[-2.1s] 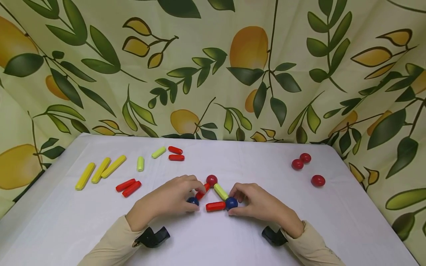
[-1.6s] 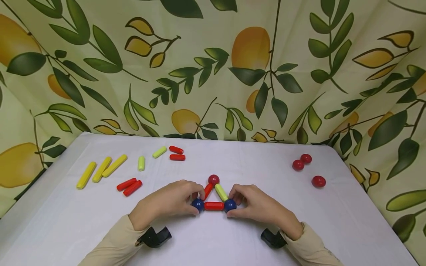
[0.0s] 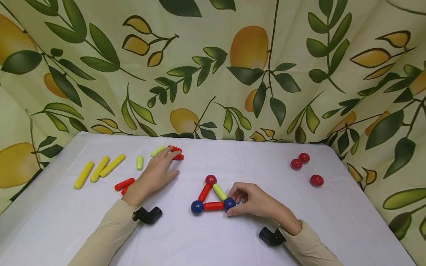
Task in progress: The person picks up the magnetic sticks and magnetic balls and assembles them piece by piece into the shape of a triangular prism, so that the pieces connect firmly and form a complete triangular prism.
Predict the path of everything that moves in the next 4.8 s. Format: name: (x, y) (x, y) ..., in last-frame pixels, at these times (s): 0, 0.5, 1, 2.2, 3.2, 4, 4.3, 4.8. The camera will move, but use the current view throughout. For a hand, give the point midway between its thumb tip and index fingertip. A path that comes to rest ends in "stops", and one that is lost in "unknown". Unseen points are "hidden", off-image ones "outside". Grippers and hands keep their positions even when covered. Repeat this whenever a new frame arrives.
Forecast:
short red magnetic stick: (178, 157) (178, 168) (182, 178) (198, 196) stops
left hand: (180, 164) (179, 170) (184, 181) (200, 201) (195, 187) (185, 158) (184, 154) (180, 158)

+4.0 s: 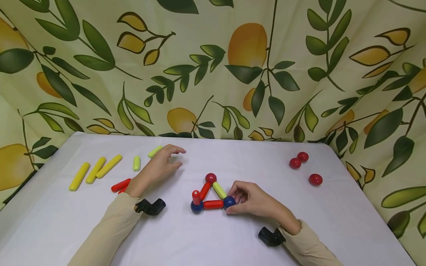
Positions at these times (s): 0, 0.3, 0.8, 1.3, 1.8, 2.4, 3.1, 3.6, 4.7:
short red magnetic stick: (173, 149) (173, 149) (174, 157) (176, 166) (180, 169) (198, 167) (223, 187) (229, 195) (229, 196)
left hand: (183, 158) (181, 154) (178, 158) (181, 169) (185, 171) (201, 169) (229, 190) (235, 196) (235, 197)

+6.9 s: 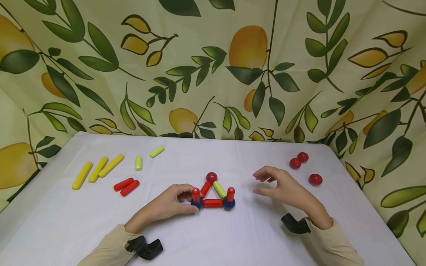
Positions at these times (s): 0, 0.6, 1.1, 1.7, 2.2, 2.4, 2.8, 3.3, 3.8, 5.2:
red magnetic ball: (315, 180) (315, 180) (315, 180) (307, 178) (290, 174) (287, 172) (279, 169) (264, 170) (245, 171) (203, 177)
right hand: (257, 186) (282, 176) (298, 176) (306, 183) (289, 177) (286, 175) (278, 171) (264, 174) (244, 175) (202, 183)

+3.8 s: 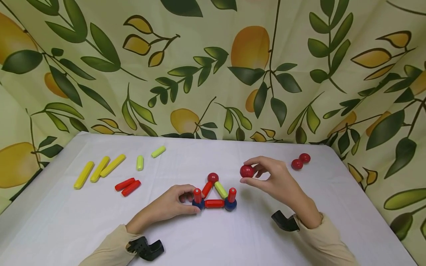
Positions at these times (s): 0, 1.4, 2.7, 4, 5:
red magnetic ball: (247, 171) (205, 178) (197, 186) stops
right hand: (246, 175) (203, 184) (206, 184) (259, 155) (281, 159)

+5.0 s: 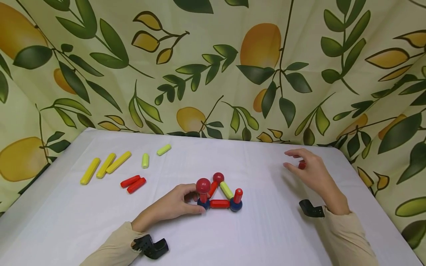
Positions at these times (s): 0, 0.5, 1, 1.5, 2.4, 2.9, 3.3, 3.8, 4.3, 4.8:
red magnetic ball: (302, 165) (302, 165) (302, 166) (291, 170) (277, 168) (271, 168) (263, 168) (252, 174) (244, 182) (240, 186)
right hand: (289, 160) (295, 163) (297, 166) (290, 170) (277, 169) (272, 170) (264, 170) (251, 178) (244, 186) (239, 191)

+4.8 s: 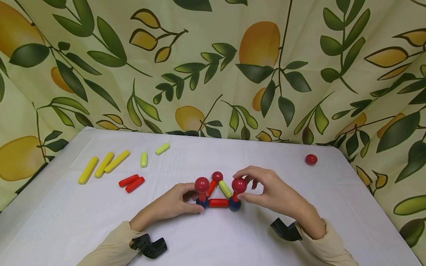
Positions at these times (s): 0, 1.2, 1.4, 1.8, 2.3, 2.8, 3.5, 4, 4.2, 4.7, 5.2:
magnetic stick-and-ball triangle: (218, 194) (215, 192) (214, 192) (214, 191) (213, 191) (213, 191) (213, 191) (213, 191) (214, 191) (216, 187) (216, 185)
short red magnetic stick: (202, 197) (198, 191) (198, 190) (198, 190) (197, 189) (197, 189) (197, 189) (197, 189) (197, 189) (200, 184) (200, 181)
red magnetic ball: (202, 185) (198, 179) (197, 178) (197, 178) (196, 178) (196, 178) (196, 177) (195, 177) (197, 177) (200, 172) (199, 169)
long yellow magnetic stick: (117, 162) (117, 162) (117, 162) (117, 162) (117, 162) (121, 159) (130, 159) (146, 161) (153, 163) (167, 166) (183, 178)
left hand: (207, 205) (188, 186) (174, 172) (143, 158) (125, 159) (119, 160) (128, 159) (146, 159) (153, 160) (166, 162) (182, 173)
right hand: (238, 190) (231, 206) (230, 205) (229, 204) (228, 203) (228, 203) (228, 204) (228, 205) (229, 205) (231, 201) (229, 199)

